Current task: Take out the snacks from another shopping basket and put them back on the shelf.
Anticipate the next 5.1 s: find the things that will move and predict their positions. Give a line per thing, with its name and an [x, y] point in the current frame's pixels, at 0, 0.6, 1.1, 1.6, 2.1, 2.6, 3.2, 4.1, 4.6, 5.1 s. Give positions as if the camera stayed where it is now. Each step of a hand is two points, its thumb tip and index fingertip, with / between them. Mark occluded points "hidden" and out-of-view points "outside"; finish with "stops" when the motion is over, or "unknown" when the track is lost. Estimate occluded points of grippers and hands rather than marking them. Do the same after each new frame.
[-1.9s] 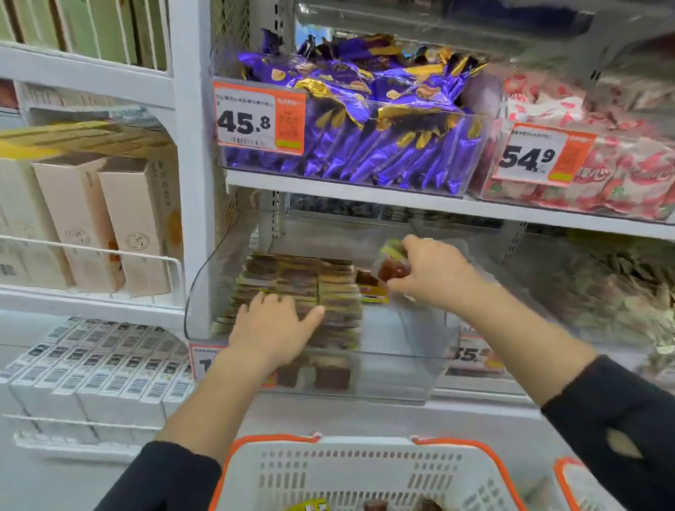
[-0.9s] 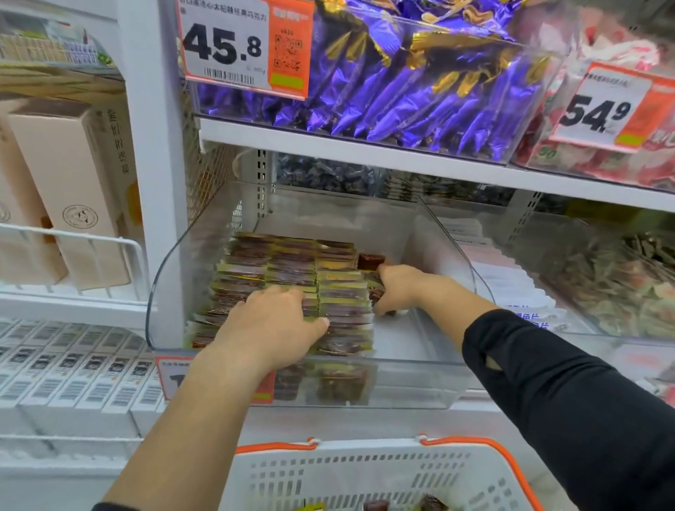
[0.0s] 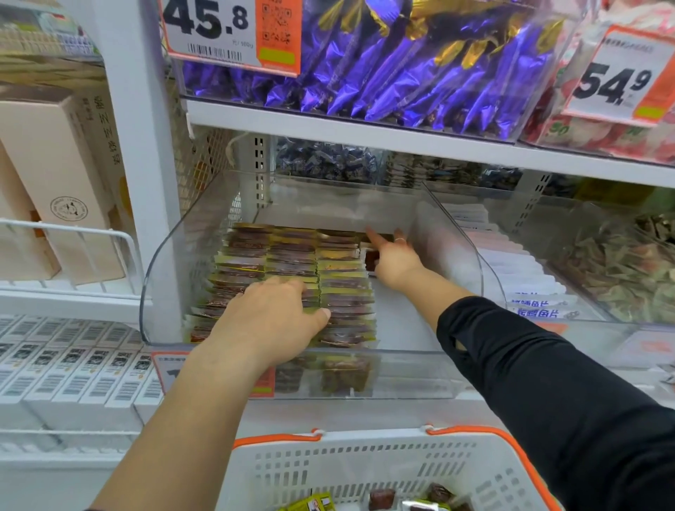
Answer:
left hand: [331, 305]/[305, 280] [332, 303]/[308, 280] [331, 303]/[308, 279] [348, 284]/[350, 278] outside outside outside outside outside outside
right hand: [386, 261]/[372, 221] [384, 258]/[383, 249] [386, 252]/[384, 255] [425, 290]/[413, 281] outside outside outside outside outside outside

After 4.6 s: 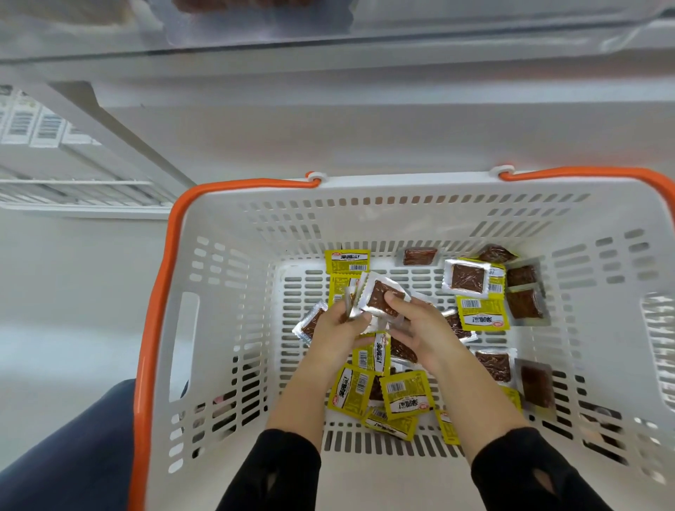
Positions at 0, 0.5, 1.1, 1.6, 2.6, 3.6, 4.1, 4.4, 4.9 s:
stack of brown snack packets: [378, 297] [372, 298] [398, 299] [438, 312] [415, 307] [431, 290] [417, 399] [415, 404] [386, 403]
left hand: [371, 314]/[373, 301] [369, 323]/[366, 300] [329, 295]/[322, 284] [345, 324]/[352, 316] [337, 282]/[340, 259] [402, 332]/[431, 318] [395, 402]/[404, 389] [409, 410]/[424, 394] [366, 407]/[415, 394]
right hand: [384, 296]/[382, 297] [384, 293]/[390, 297] [394, 293]/[402, 285] [436, 301]/[440, 300] [422, 296]/[425, 293] [446, 264]/[433, 265] [433, 375]/[432, 328] [469, 372]/[430, 324] [444, 396]/[407, 335]

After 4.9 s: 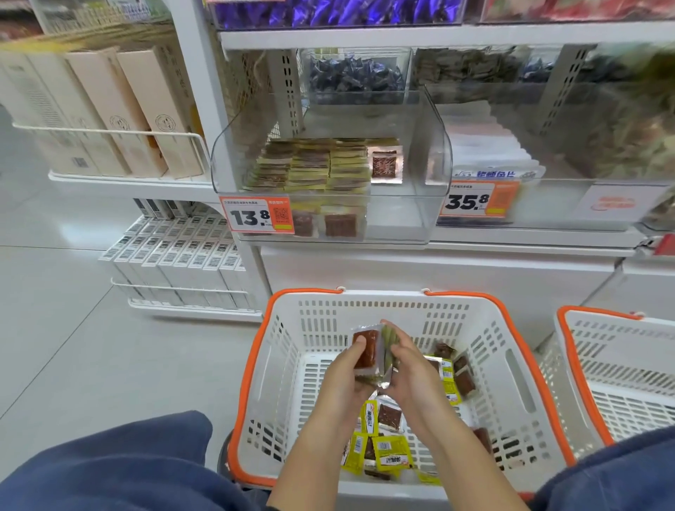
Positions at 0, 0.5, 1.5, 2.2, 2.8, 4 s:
stack of brown snack packets: [372, 352] [389, 257] [382, 168] stops
left hand: [365, 342]/[382, 344] [372, 246]/[395, 247] [338, 177]/[325, 208] [335, 170]/[327, 201] [335, 162]/[337, 170] [360, 422]/[371, 383]
right hand: [392, 345]/[378, 320] [380, 258]/[371, 251] [383, 170]/[394, 147] [390, 165]/[390, 163] [378, 119]/[366, 103] [389, 424]/[391, 371]

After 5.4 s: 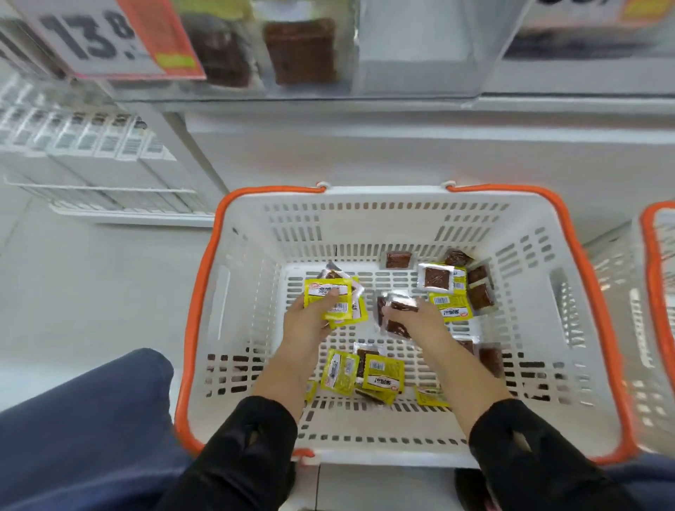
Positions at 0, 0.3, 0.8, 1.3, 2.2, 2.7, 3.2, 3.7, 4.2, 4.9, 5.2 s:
stack of brown and yellow snack packets: [367, 309] [369, 289] [373, 305] [380, 314] [408, 301] [414, 306] [394, 318] [379, 312] [399, 313] [377, 295] [362, 256]
left hand: [340, 292]/[334, 287] [343, 286]/[346, 277] [362, 308]/[364, 295] [385, 324]/[384, 309] [389, 336]/[423, 293] [387, 305]/[406, 275] [401, 333]/[361, 265] [390, 333]/[387, 302] [386, 332]/[389, 330] [364, 293]/[396, 287] [354, 200]/[382, 217]
right hand: [382, 308]/[393, 305] [401, 294]/[390, 290] [424, 310]/[409, 284] [413, 305]/[399, 301] [427, 297]/[398, 287] [439, 302]/[419, 302] [418, 310]/[397, 304] [411, 315]/[382, 291] [437, 295]/[416, 294] [365, 313]/[366, 271] [345, 278]/[348, 209]

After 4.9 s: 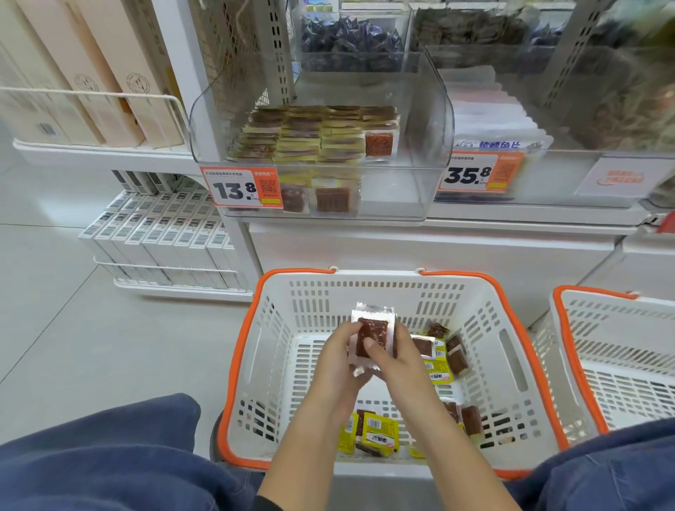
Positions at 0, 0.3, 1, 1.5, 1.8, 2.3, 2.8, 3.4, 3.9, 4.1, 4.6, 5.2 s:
stack of brown and yellow snack packets: [372, 335] [362, 302] [385, 124] [384, 150] [382, 150] [375, 150] [383, 153] stops
stack of brown and yellow snack packets: [369, 433] [369, 433] [369, 433] [369, 433] [369, 433] [369, 433] [369, 433] [358, 417] [360, 407] [362, 389] [367, 390] [347, 395]
left hand: [364, 326]/[384, 324] [359, 269]/[374, 279] [299, 144]/[293, 174] [298, 148]/[294, 171] [297, 147]/[294, 171] [296, 146]/[295, 176] [350, 215]/[354, 214] [348, 440]/[323, 431] [330, 418]/[329, 418] [334, 399]/[336, 406] [362, 396]/[348, 385] [331, 397]/[326, 395]
right hand: [365, 340]/[365, 314] [354, 312]/[357, 271] [390, 141]/[393, 113] [389, 157]/[406, 129] [396, 135]/[413, 106] [389, 152]/[379, 118] [386, 221]/[369, 226] [363, 453]/[376, 418] [378, 431]/[378, 424] [380, 415]/[380, 400] [373, 414]/[375, 410] [371, 417]/[363, 405]

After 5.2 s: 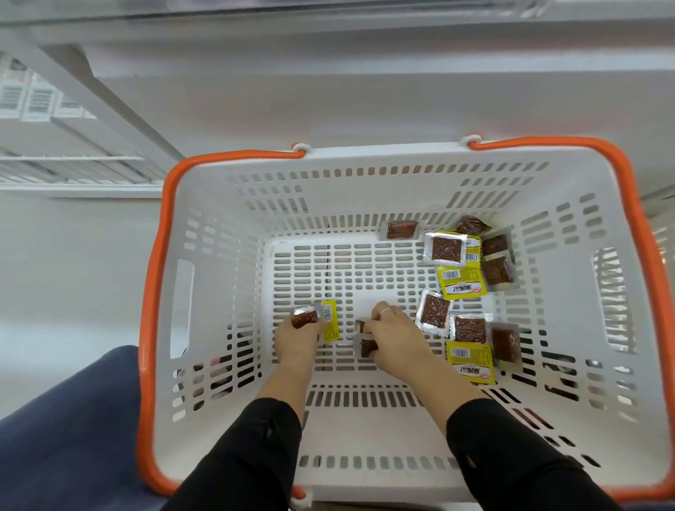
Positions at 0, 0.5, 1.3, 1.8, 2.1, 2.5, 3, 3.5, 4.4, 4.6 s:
stack of brown and yellow snack packets: [343, 329] [357, 321] [374, 434] [422, 461] [390, 446] [394, 439] [377, 454] hidden hidden hidden
left hand: [323, 322]/[316, 320] [335, 291]/[326, 291] [359, 350]/[350, 335] [415, 379]/[411, 351] [368, 329]/[373, 327] [385, 362]/[384, 328] [377, 357]/[388, 328] unknown
right hand: [375, 344]/[365, 327] [378, 324]/[374, 313] [388, 347]/[376, 328] [421, 328]/[398, 310] [407, 331]/[401, 302] [427, 326]/[386, 324] [408, 337]/[376, 327] unknown

